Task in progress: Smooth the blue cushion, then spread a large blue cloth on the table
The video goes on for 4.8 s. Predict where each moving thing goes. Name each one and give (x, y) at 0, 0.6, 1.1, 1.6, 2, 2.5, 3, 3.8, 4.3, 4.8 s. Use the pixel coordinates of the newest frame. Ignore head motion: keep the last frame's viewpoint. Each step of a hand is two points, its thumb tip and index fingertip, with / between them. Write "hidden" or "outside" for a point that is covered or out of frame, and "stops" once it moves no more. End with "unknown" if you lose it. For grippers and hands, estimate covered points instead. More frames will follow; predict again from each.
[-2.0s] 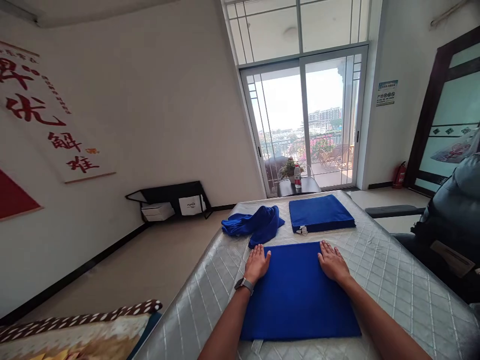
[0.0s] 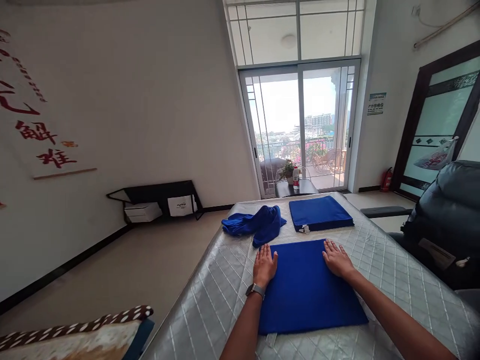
left hand: (276, 253)/(269, 244) (277, 252)/(272, 242) (333, 265)/(327, 251) (279, 268)/(270, 257) (278, 269)/(267, 257) (278, 269)/(267, 257) (278, 268)/(268, 256) (323, 277)/(315, 260) (279, 280)/(268, 266) (279, 281)/(269, 266)
right hand: (324, 254)/(324, 243) (327, 261)/(327, 248) (328, 263)/(326, 250) (327, 261)/(327, 249) (326, 261)/(326, 248) (332, 273)/(331, 257) (332, 272)/(331, 258) (333, 273)/(331, 258) (332, 273)/(331, 258) (334, 285)/(333, 268)

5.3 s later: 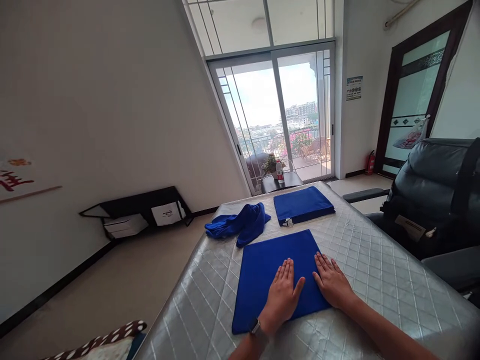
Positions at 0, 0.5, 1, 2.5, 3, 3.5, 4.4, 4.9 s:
left hand: (302, 281)/(295, 262) (285, 284)/(277, 267) (255, 301)/(245, 283) (314, 359)/outside (308, 352)/outside (282, 323)/(284, 326) (282, 314)/(278, 286) (255, 325)/(248, 300)
right hand: (314, 274)/(314, 258) (314, 274)/(314, 257) (316, 277)/(315, 260) outside unknown

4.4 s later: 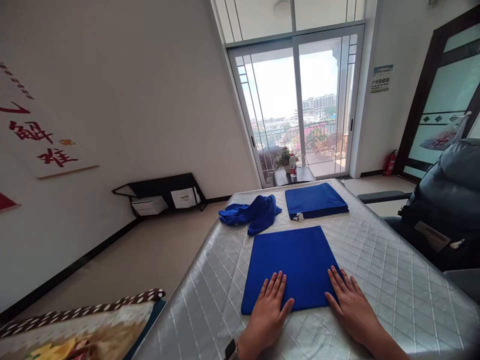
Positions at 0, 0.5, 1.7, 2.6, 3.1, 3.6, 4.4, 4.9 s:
left hand: (290, 304)/(288, 277) (264, 310)/(258, 285) (263, 315)/(265, 307) (285, 310)/(292, 313) (286, 314)/(292, 315) (324, 298)/(326, 294) (266, 300)/(255, 280) (265, 302)/(252, 281)
right hand: (326, 296)/(328, 272) (325, 297)/(327, 273) (328, 307)/(324, 301) (328, 307)/(321, 308) (329, 290)/(323, 283) (328, 287)/(327, 267) unknown

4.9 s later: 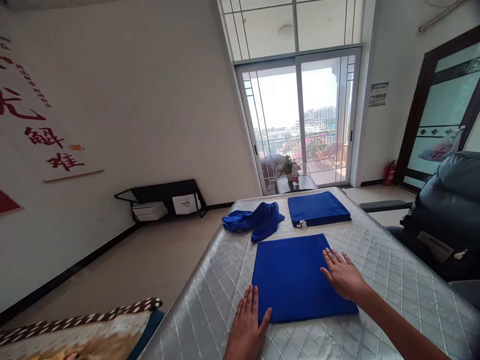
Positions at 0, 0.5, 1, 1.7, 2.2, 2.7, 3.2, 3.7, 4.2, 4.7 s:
left hand: (271, 311)/(256, 288) (319, 280)/(315, 261) (322, 265)/(315, 251) (264, 266)/(259, 256) (263, 263)/(263, 256) (269, 262)/(270, 255) (328, 242)/(324, 233) (286, 245)/(280, 238) (273, 247)/(265, 240) (273, 248)/(265, 241)
right hand: (322, 270)/(323, 254) (321, 264)/(322, 252) (324, 263)/(323, 249) (322, 263)/(323, 249) (315, 245)/(315, 236) (316, 243)/(317, 233) (321, 247)/(316, 236) (317, 244)/(317, 234) stops

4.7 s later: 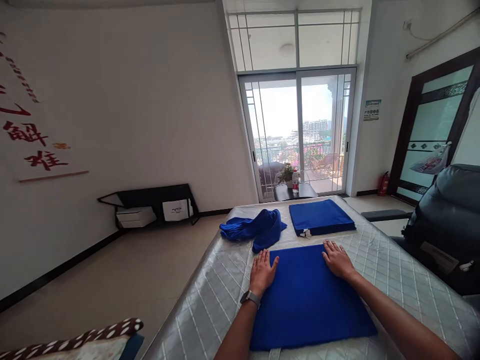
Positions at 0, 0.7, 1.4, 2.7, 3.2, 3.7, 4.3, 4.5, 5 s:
left hand: (278, 259)/(269, 252) (278, 260)/(270, 252) (345, 246)/(337, 239) (307, 235)/(307, 230) (275, 241)/(276, 237) unknown
right hand: (324, 254)/(324, 243) (324, 256)/(326, 245) (329, 264)/(325, 247) (325, 257)/(326, 245) (325, 257)/(326, 245) unknown

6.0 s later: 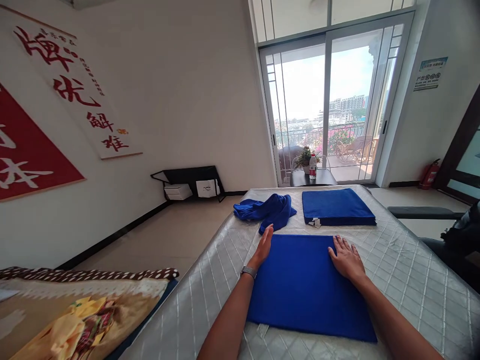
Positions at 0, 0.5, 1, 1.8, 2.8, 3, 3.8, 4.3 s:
left hand: (271, 230)/(274, 225) (281, 237)/(280, 229) (287, 243)/(285, 234) (289, 243)/(286, 233) (339, 250)/(334, 241) (322, 254)/(316, 242) (284, 259)/(275, 244) (283, 259)/(273, 244)

